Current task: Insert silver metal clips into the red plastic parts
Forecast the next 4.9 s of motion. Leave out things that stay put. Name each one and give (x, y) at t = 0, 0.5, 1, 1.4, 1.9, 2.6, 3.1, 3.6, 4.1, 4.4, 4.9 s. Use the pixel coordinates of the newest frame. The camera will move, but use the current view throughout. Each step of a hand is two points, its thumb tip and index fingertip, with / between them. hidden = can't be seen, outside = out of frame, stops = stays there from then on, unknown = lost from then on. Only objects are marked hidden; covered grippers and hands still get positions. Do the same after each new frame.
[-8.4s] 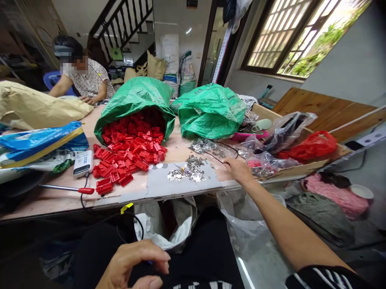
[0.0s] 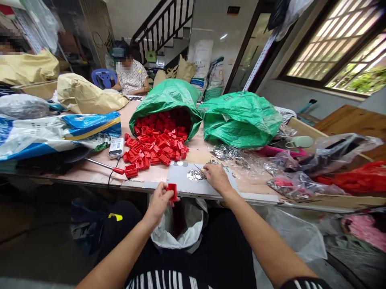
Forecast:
red plastic part: (173, 192) (176, 209) (177, 214) (182, 211) (181, 207) (180, 200) (177, 206) (178, 210) (179, 211) (181, 214) (185, 206)
small yellow-handled screwdriver: (203, 165) (205, 159) (229, 179) (227, 179) (236, 185) (204, 193) (187, 199) (188, 199) (188, 200) (193, 199) (200, 198)
left hand: (172, 189)/(171, 190) (175, 203)/(177, 199) (179, 206)/(182, 201) (181, 209)/(181, 201) (183, 207)/(177, 197) (182, 208)/(177, 193) (174, 198)/(184, 197) (177, 200)/(185, 203) (178, 201)/(186, 198) (181, 204)/(188, 201) (185, 209)/(187, 198)
right hand: (205, 171)/(204, 170) (208, 162)/(209, 164) (230, 182)/(228, 179) (227, 181)/(226, 179) (236, 188)/(232, 183) (209, 194)/(208, 193) (189, 199)/(185, 197) (192, 204)/(183, 204) (192, 202)/(188, 202) (187, 206)/(192, 206) (190, 202)/(197, 202)

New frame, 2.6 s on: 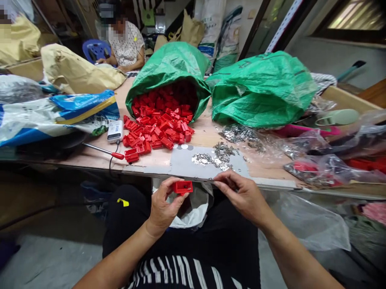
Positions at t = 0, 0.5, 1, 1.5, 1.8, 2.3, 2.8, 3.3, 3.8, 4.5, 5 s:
red plastic part: (183, 188) (180, 194) (182, 199) (183, 200) (185, 203) (189, 193) (188, 201) (183, 191) (179, 190) (181, 187) (182, 185)
small yellow-handled screwdriver: (212, 181) (192, 188) (192, 189) (193, 189) (199, 188) (207, 186) (205, 195) (215, 173) (213, 169) (211, 162) (211, 169)
left hand: (186, 196)/(180, 181) (177, 187)/(188, 185) (180, 188)/(190, 191) (181, 190)/(190, 185) (185, 193)/(193, 189) (190, 198)/(192, 185) (190, 208)/(191, 194) (183, 195)/(184, 179) (180, 192)/(180, 177) (181, 187)/(181, 175) (183, 186)/(182, 171)
right hand: (217, 182)/(216, 180) (194, 188)/(189, 186) (197, 193)/(187, 193) (197, 192)/(192, 190) (191, 195)/(197, 195) (195, 190)/(203, 190) (195, 200)/(196, 194) (206, 175)/(206, 173) (203, 160)/(204, 159) (206, 164)/(208, 167) (200, 174)/(200, 173)

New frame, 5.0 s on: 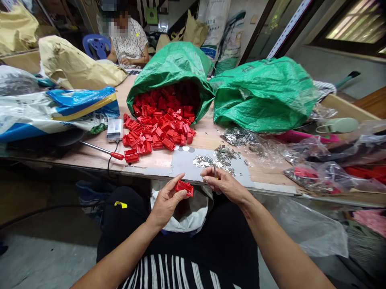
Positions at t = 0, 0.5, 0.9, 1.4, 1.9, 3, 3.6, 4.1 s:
red plastic part: (185, 189) (188, 190) (187, 189) (188, 191) (178, 176) (176, 169) (175, 169) (175, 179)
small yellow-handled screwdriver: (215, 173) (207, 188) (208, 189) (207, 191) (201, 177) (184, 175) (182, 173) (197, 181)
left hand: (186, 190)/(184, 173) (193, 197)/(192, 184) (189, 192)/(187, 178) (188, 190)/(186, 179) (185, 182)/(180, 172) (180, 175)/(183, 165) (180, 175)/(181, 166) (179, 178)/(175, 172)
right hand: (203, 177)/(203, 177) (194, 191)/(196, 188) (196, 189)/(199, 187) (196, 192)/(198, 189) (198, 181)/(195, 176) (188, 177)/(185, 175) (185, 178)/(183, 176) (199, 186)/(195, 181)

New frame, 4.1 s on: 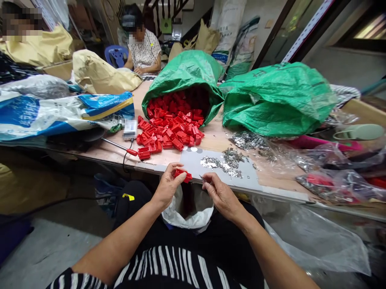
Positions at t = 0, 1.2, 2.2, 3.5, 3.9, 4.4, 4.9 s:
red plastic part: (183, 175) (184, 191) (183, 161) (188, 191) (187, 187) (189, 187) (191, 188)
small yellow-handled screwdriver: (203, 179) (195, 170) (195, 163) (229, 171) (226, 172) (203, 185) (202, 188)
left hand: (187, 174)/(183, 169) (184, 185)/(184, 188) (176, 176)/(176, 168) (191, 191)/(188, 181) (192, 191)/(185, 181) (195, 194)/(192, 178) (196, 194)/(195, 179)
right hand: (205, 184)/(202, 179) (195, 171)/(191, 172) (187, 167)/(186, 164) (228, 172)/(226, 171) (224, 173)/(223, 174) (200, 186)/(201, 189) (199, 188)/(200, 191)

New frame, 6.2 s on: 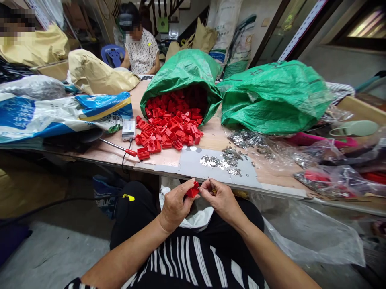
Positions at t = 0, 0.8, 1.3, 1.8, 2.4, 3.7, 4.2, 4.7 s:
left hand: (196, 195)/(196, 183) (198, 195)/(195, 181) (197, 193)/(195, 180) (196, 193)/(195, 180) (197, 188)/(195, 191) (197, 196)/(195, 182) (198, 198)/(196, 184) (200, 200)/(200, 187)

